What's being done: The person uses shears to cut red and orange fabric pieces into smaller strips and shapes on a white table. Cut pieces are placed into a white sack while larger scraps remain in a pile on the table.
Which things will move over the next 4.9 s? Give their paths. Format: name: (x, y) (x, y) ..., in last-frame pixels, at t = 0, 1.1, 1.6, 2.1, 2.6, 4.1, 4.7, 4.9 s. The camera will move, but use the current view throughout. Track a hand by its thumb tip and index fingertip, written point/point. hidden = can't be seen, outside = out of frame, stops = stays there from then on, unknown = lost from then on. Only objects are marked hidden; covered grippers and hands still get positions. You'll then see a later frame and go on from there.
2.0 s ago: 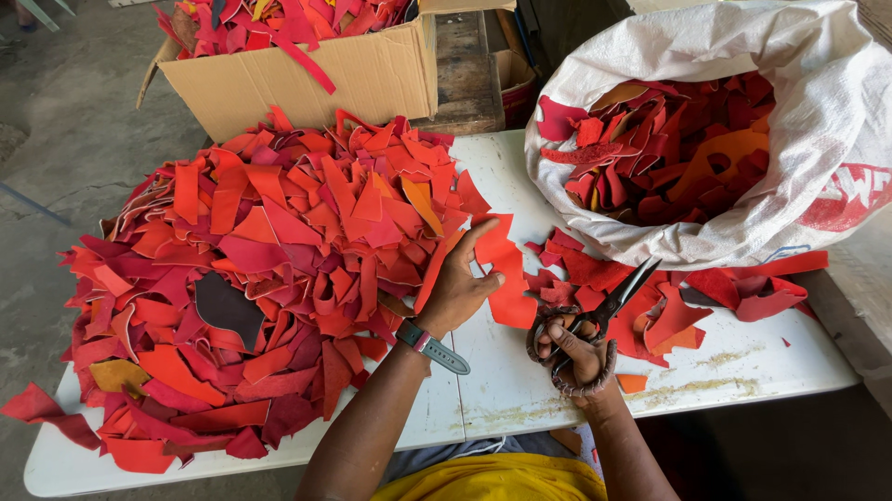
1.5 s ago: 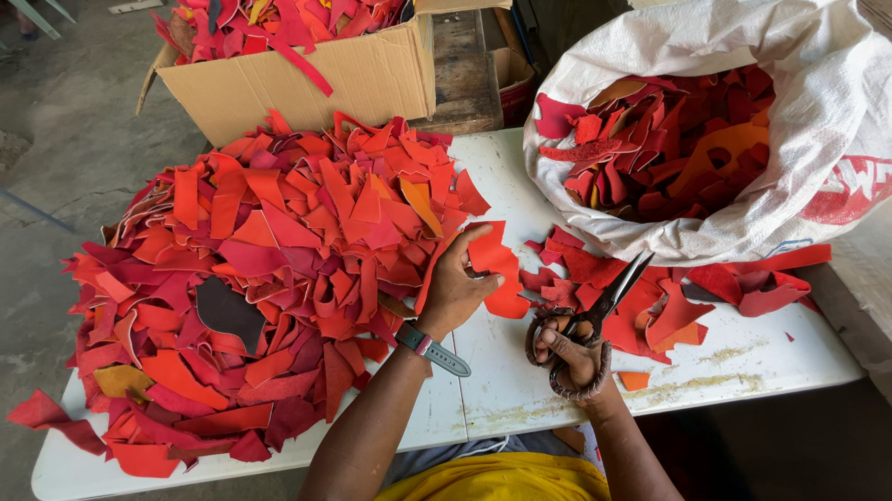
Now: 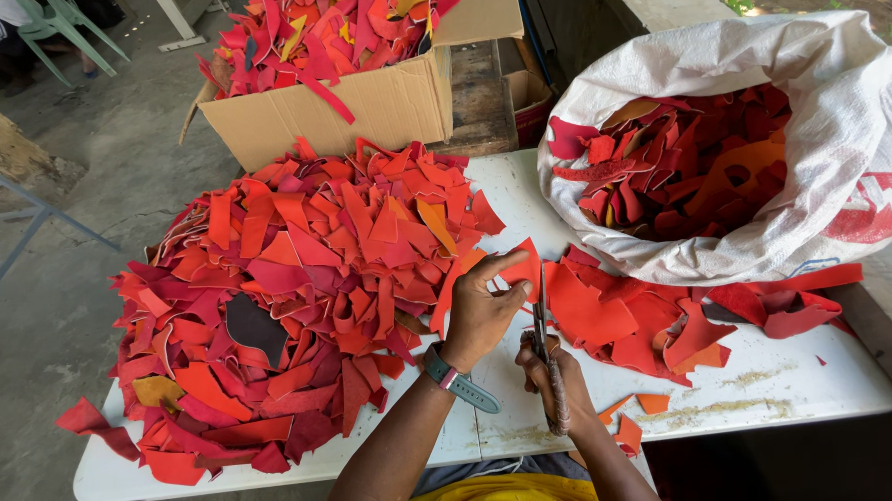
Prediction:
metal shears with wrapped handles: (542, 338) (539, 343) (593, 346) (597, 340) (605, 337) (606, 345) (591, 346) (575, 353)
notched red-orange fabric piece: (521, 267) (517, 298) (384, 221) hidden hidden hidden hidden hidden
angular red-orange fabric piece: hidden hidden (526, 332) (526, 332) (500, 323) (541, 307) (511, 247) (518, 245)
left hand: (527, 285)/(526, 254) (525, 310)/(519, 280) (397, 238)/(372, 214) (520, 322)/(514, 321) (502, 287)/(502, 282) (543, 299)/(561, 268) (518, 275)/(518, 215) (523, 281)/(519, 211)
right hand: (524, 353)/(524, 361) (524, 353)/(530, 372) (569, 355)/(567, 374) (573, 343)/(569, 365) (566, 339)/(579, 346) (578, 356)/(577, 371) (557, 358)/(562, 380) (551, 367)/(550, 372)

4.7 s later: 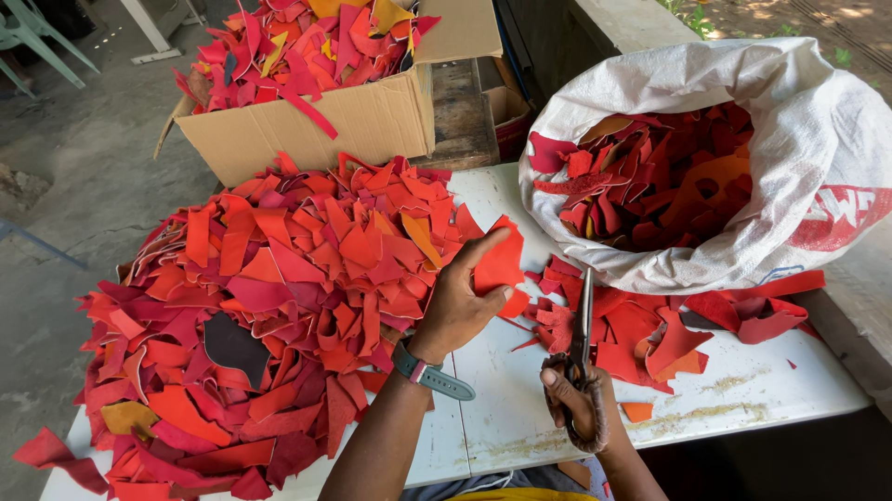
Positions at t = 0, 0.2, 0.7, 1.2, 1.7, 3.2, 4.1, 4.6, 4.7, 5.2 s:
metal shears with wrapped handles: (580, 356) (564, 364) (548, 359) (551, 361) (554, 364) (563, 355) (706, 358) stops
angular red-orange fabric piece: (499, 260) (506, 258) (515, 260) (525, 263) (526, 272) (542, 326) (364, 252) hidden hidden hidden
left hand: (507, 288)/(505, 228) (512, 294)/(506, 225) (522, 294)/(517, 222) (533, 298)/(528, 222) (535, 307)/(532, 230) (544, 330)/(546, 284) (371, 255)/(363, 244) (546, 343)/(550, 337) (535, 354)/(544, 341) outside/(649, 481)
right hand: (547, 369)/(553, 391) (541, 379)/(540, 383) (529, 378)/(527, 372) (529, 375)/(529, 387) (533, 374)/(532, 384) (537, 360)/(542, 382) (680, 363)/(670, 379) stops

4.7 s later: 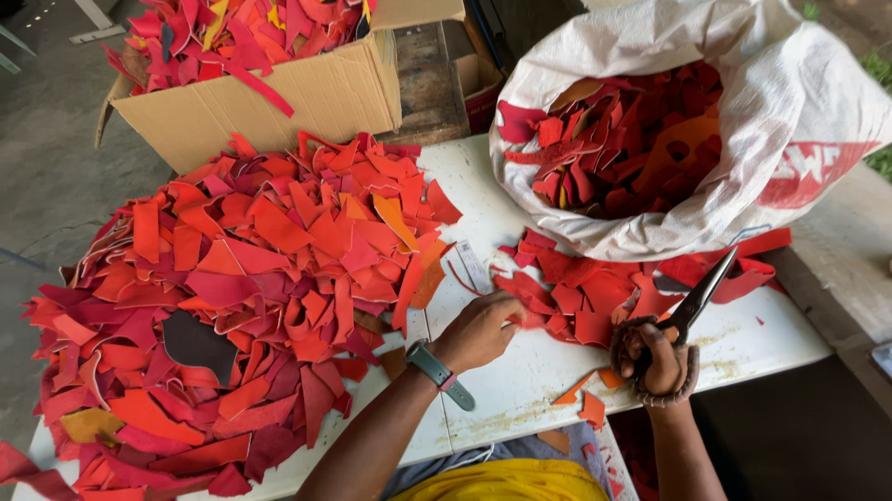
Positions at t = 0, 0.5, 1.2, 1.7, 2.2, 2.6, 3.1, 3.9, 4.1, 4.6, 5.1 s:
metal shears with wrapped handles: (677, 321) (673, 325) (676, 326) (683, 327) (690, 323) (681, 325) (599, 303) (542, 342) (545, 341) (551, 328) (540, 346)
long red-orange fabric strip: hidden hidden hidden hidden hidden (513, 238) (509, 266) (481, 236) (477, 239) (481, 275) (490, 296)
left hand: (509, 325)/(519, 312) (588, 469)/(617, 444) (589, 453)/(588, 437) (521, 316)/(520, 304) (536, 283)/(541, 277) (512, 252)/(496, 237) (502, 283)/(487, 261) (484, 272)/(475, 222) (480, 273)/(459, 209) (473, 274)/(480, 242) (480, 296)/(502, 280)
right hand: (649, 328)/(638, 343) (647, 328)/(640, 343) (650, 329)/(640, 343) (655, 327)/(645, 342) (659, 328)/(648, 340) (653, 325)/(641, 342) (563, 318)/(560, 328) (519, 357)/(519, 367) (512, 358)/(515, 366) (529, 342)/(529, 350) (524, 360)/(525, 372)

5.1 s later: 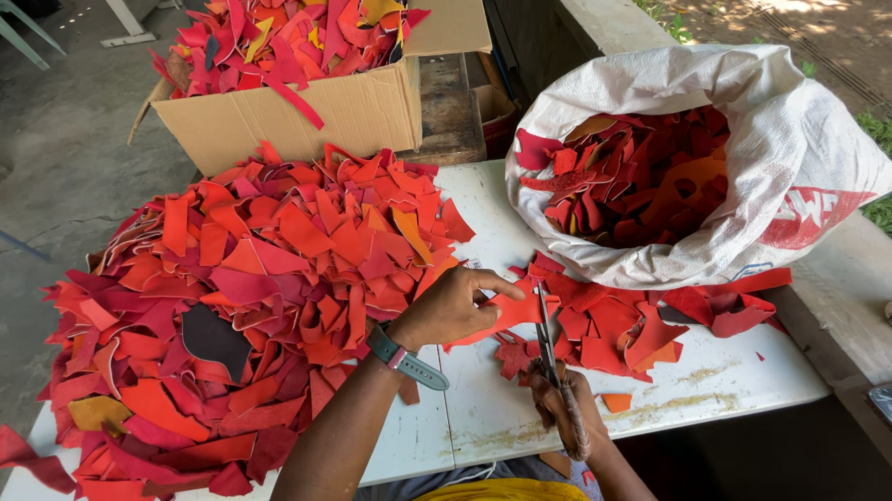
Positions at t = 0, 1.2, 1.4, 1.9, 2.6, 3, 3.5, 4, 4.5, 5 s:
metal shears with wrapped handles: (549, 365) (572, 324) (567, 330) (532, 362) (540, 356) (551, 344) (687, 347) (657, 352) (625, 333) (584, 321)
long red-orange fabric strip: (505, 312) (540, 299) (528, 309) (512, 264) (520, 276) (520, 297) (326, 228) stops
jagged red fabric piece: (514, 356) (514, 356) (514, 356) (514, 356) (514, 356) (514, 356) (514, 356) (527, 332) (527, 324) (538, 354)
left hand: (494, 311)/(517, 296) (521, 316)/(525, 313) (523, 318)/(525, 294) (514, 291)/(510, 253) (525, 306)/(526, 263) (515, 314)/(518, 276) (426, 304)/(422, 281) (531, 344)/(523, 339) (499, 298)/(496, 297) (515, 373)/(509, 347)
right hand: (533, 378)/(533, 390) (528, 338)/(528, 350) (528, 354)/(536, 367) (517, 387)/(508, 388) (525, 375)/(522, 385) (529, 358)/(530, 376) (656, 352)/(652, 370) (629, 357)/(622, 374) (590, 341)/(584, 338) (555, 355)/(560, 336)

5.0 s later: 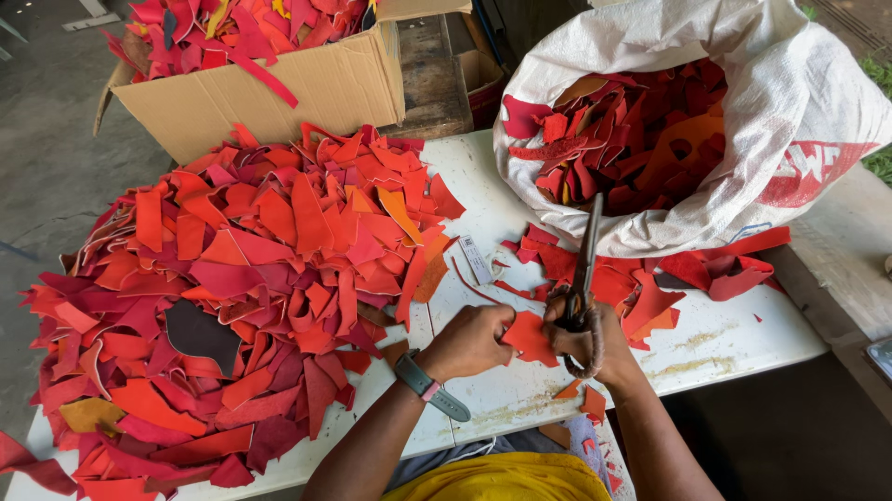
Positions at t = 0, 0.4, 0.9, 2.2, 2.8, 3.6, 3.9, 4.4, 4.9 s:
metal shears with wrapped handles: (578, 299) (625, 313) (580, 311) (548, 354) (538, 351) (544, 346) (548, 350) (611, 296) (559, 339)
jagged red fabric piece: (531, 337) (497, 286) (501, 298) (463, 254) (499, 280) (516, 307) (512, 306) (536, 320) (498, 259)
left hand: (511, 354)/(504, 329) (498, 306)/(485, 266) (500, 310)/(497, 292) (468, 256)/(453, 234) (511, 294)/(508, 263) (520, 319)/(522, 287) (515, 306)/(508, 273) (526, 331)/(512, 300) (499, 280)/(494, 255)
right hand: (550, 334)/(555, 315) (570, 321)/(574, 330) (532, 329)/(542, 321) (534, 375)/(532, 382) (522, 365)/(519, 373) (526, 358)/(519, 370) (530, 359)/(534, 380) (560, 311)/(562, 324) (531, 352)/(535, 364)

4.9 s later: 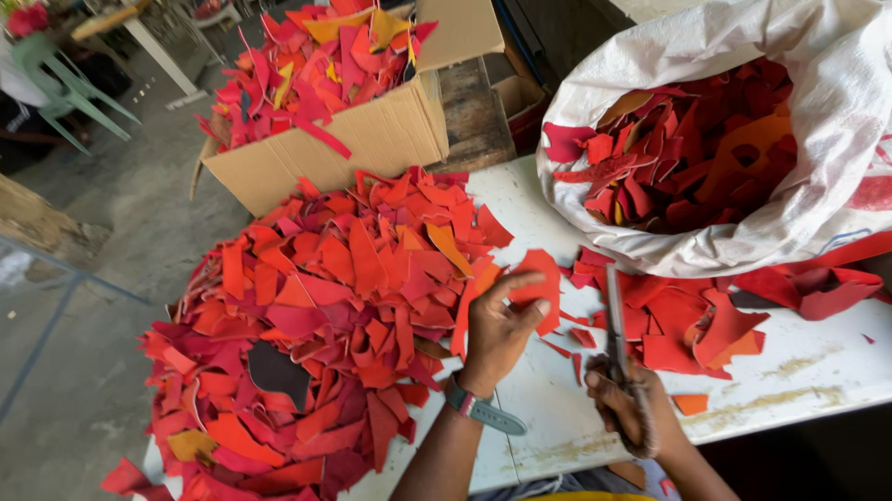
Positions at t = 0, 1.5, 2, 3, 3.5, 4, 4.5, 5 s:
metal shears with wrapped handles: (620, 362) (610, 363) (618, 352) (808, 345) (820, 336) (809, 335) (806, 331) (792, 336)
jagged red fabric piece: (537, 289) (575, 320) (561, 311) hidden hidden hidden hidden hidden
hourglass-shaped red-orange fabric piece: hidden hidden hidden hidden hidden (560, 269) (543, 286) (547, 287)
left hand: (548, 303)/(542, 277) (588, 340)/(586, 300) (567, 322)/(552, 286) (651, 367)/(665, 352) (678, 330)/(670, 330) (554, 253)/(560, 258) (522, 265)/(538, 271) (541, 307)/(539, 268)
right hand: (590, 375)/(596, 388) (586, 371)/(581, 387) (597, 367)/(601, 387) (789, 337)/(777, 357) (797, 335)/(785, 354) (785, 332)/(772, 352) (780, 334)/(764, 348) (745, 340)/(732, 350)

